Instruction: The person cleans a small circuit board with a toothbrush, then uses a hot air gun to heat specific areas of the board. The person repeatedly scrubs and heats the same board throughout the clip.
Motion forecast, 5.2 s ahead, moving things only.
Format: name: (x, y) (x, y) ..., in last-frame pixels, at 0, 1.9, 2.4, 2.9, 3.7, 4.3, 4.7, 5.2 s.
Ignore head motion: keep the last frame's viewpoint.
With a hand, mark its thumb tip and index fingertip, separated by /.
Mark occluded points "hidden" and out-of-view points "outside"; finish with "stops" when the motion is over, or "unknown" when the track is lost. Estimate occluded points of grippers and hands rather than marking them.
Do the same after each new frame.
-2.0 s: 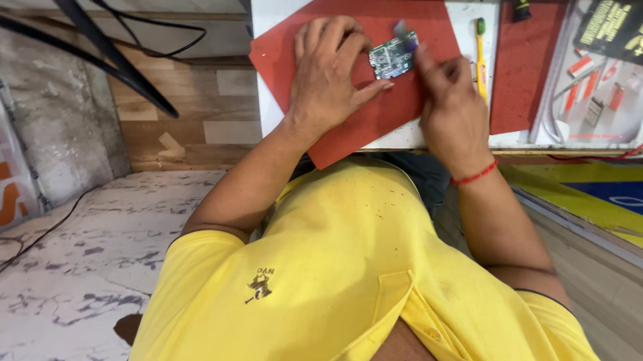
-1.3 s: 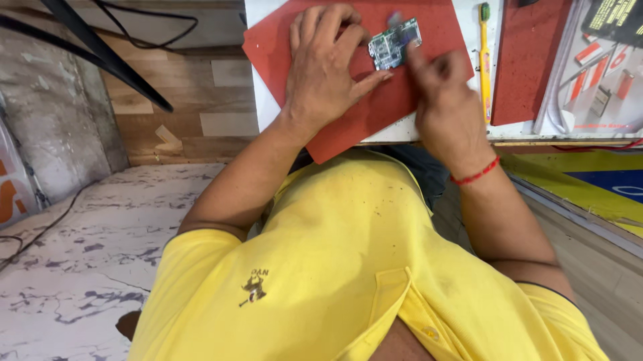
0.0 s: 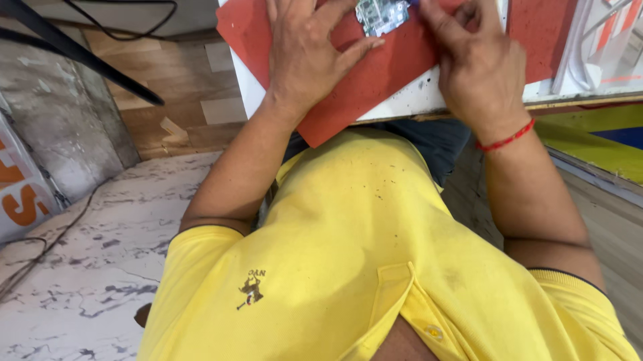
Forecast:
small green circuit board: (383, 14) (386, 11) (380, 10) (380, 10) (380, 10) (372, 15) (359, 20) (364, 7)
purple toothbrush: (415, 3) outside outside (496, 50) (496, 50) hidden hidden hidden
black hot air gun: hidden hidden hidden (254, 8) (253, 48) (230, 64) (236, 90) (234, 74)
right hand: (440, 58)/(411, 23) (453, 48)/(426, 10) (478, 25)/outside (358, 58)/(399, 1) (416, 33)/(436, 8) (409, 26)/(407, 2) (397, 24)/outside (398, 16)/outside

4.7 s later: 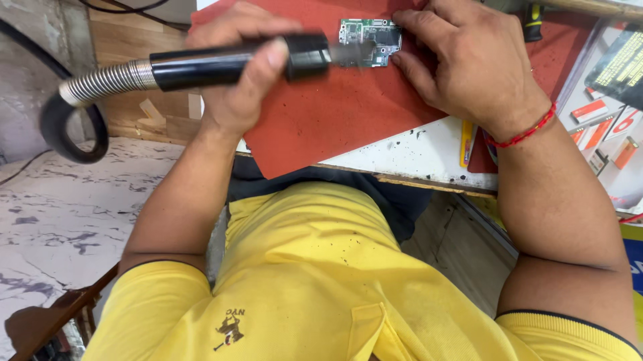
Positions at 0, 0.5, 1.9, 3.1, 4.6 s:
small green circuit board: (370, 42) (378, 32) (380, 23) (372, 21) (372, 29)
black hot air gun: (229, 65) (231, 49) (218, 33) (239, 51) (229, 44)
left hand: (278, 50)/(284, 30) (287, 17)/(290, 6) (276, 12)/(275, 9) (286, 25)/(283, 26) (273, 20)/(275, 29)
right hand: (407, 55)/(406, 21) (410, 48)/(408, 13) (414, 39)/(412, 5) (410, 40)/(403, 10) (414, 38)/(412, 27)

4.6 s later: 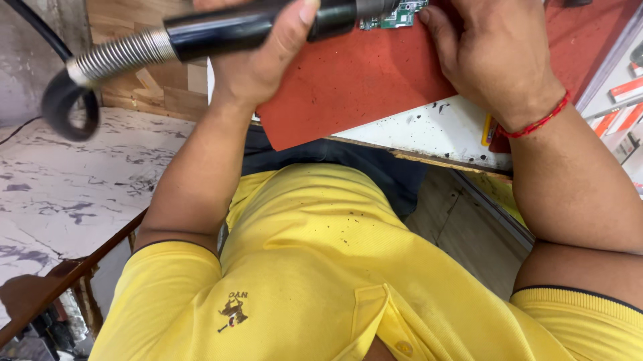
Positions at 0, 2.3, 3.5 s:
black hot air gun: (243, 27) (238, 18) (236, 14)
left hand: outside/(293, 11) outside/(295, 12) outside
right hand: (443, 20)/(442, 8) (448, 16)/(449, 4) (440, 23)/outside

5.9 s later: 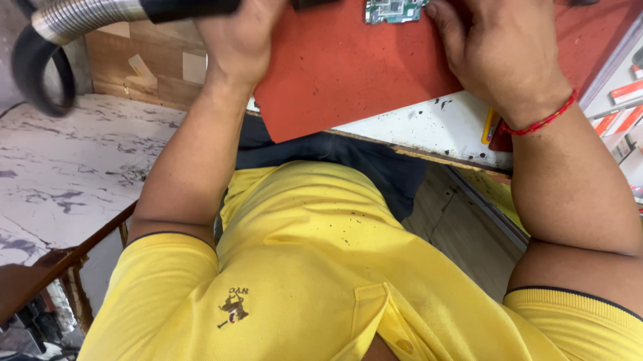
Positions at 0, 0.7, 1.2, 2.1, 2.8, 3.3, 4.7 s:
small green circuit board: (395, 9) (407, 2) outside (408, 3) (403, 4) (400, 6) (415, 4)
black hot air gun: (211, 6) (261, 15) (261, 20) (246, 13) (230, 5) (230, 5) (229, 23)
right hand: (446, 16)/(445, 2) (451, 21)/outside (448, 18)/outside (460, 15)/outside (454, 18)/(457, 4) (452, 17)/(454, 8) (443, 34)/(456, 1)

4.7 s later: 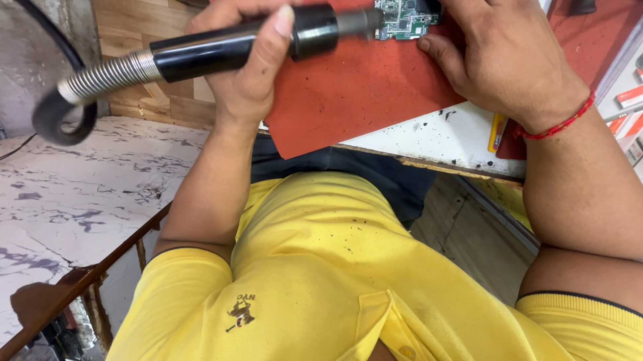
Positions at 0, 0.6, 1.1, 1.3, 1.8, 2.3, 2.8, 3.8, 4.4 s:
small green circuit board: (407, 18) (407, 16) (393, 32) (394, 28) (397, 22) (398, 24) (393, 22) (398, 15) (403, 15)
black hot air gun: (229, 48) (244, 44) (255, 51) (253, 49) (258, 48) (250, 41) (248, 49) (258, 55) (245, 36)
left hand: (280, 13)/(279, 12) (287, 9)/(284, 5) (310, 25)/(306, 8) (304, 22)/(301, 8) (312, 27)/(307, 11) (312, 25)/(309, 11) (305, 17)/(302, 14) (306, 28)/(304, 15) (301, 13)/(303, 14)
right hand: (436, 45)/(446, 14) (438, 37)/outside (434, 37)/(425, 5) (437, 36)/(441, 8) (441, 33)/(451, 12) (445, 33)/(451, 14) (443, 35)/(450, 13) (447, 29)/(450, 16) (450, 26)/(454, 9)

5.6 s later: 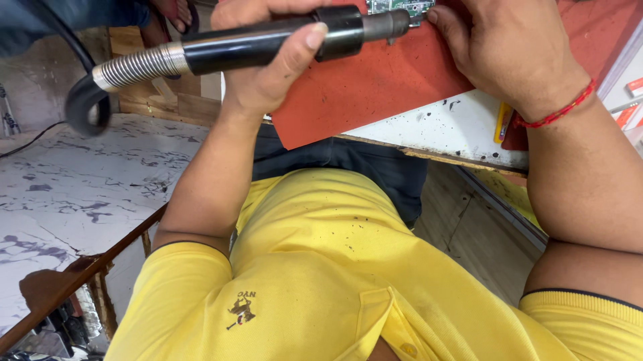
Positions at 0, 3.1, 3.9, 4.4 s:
small green circuit board: (401, 9) hidden (391, 27) (398, 14)
black hot air gun: (258, 46) hidden (203, 45) (239, 55)

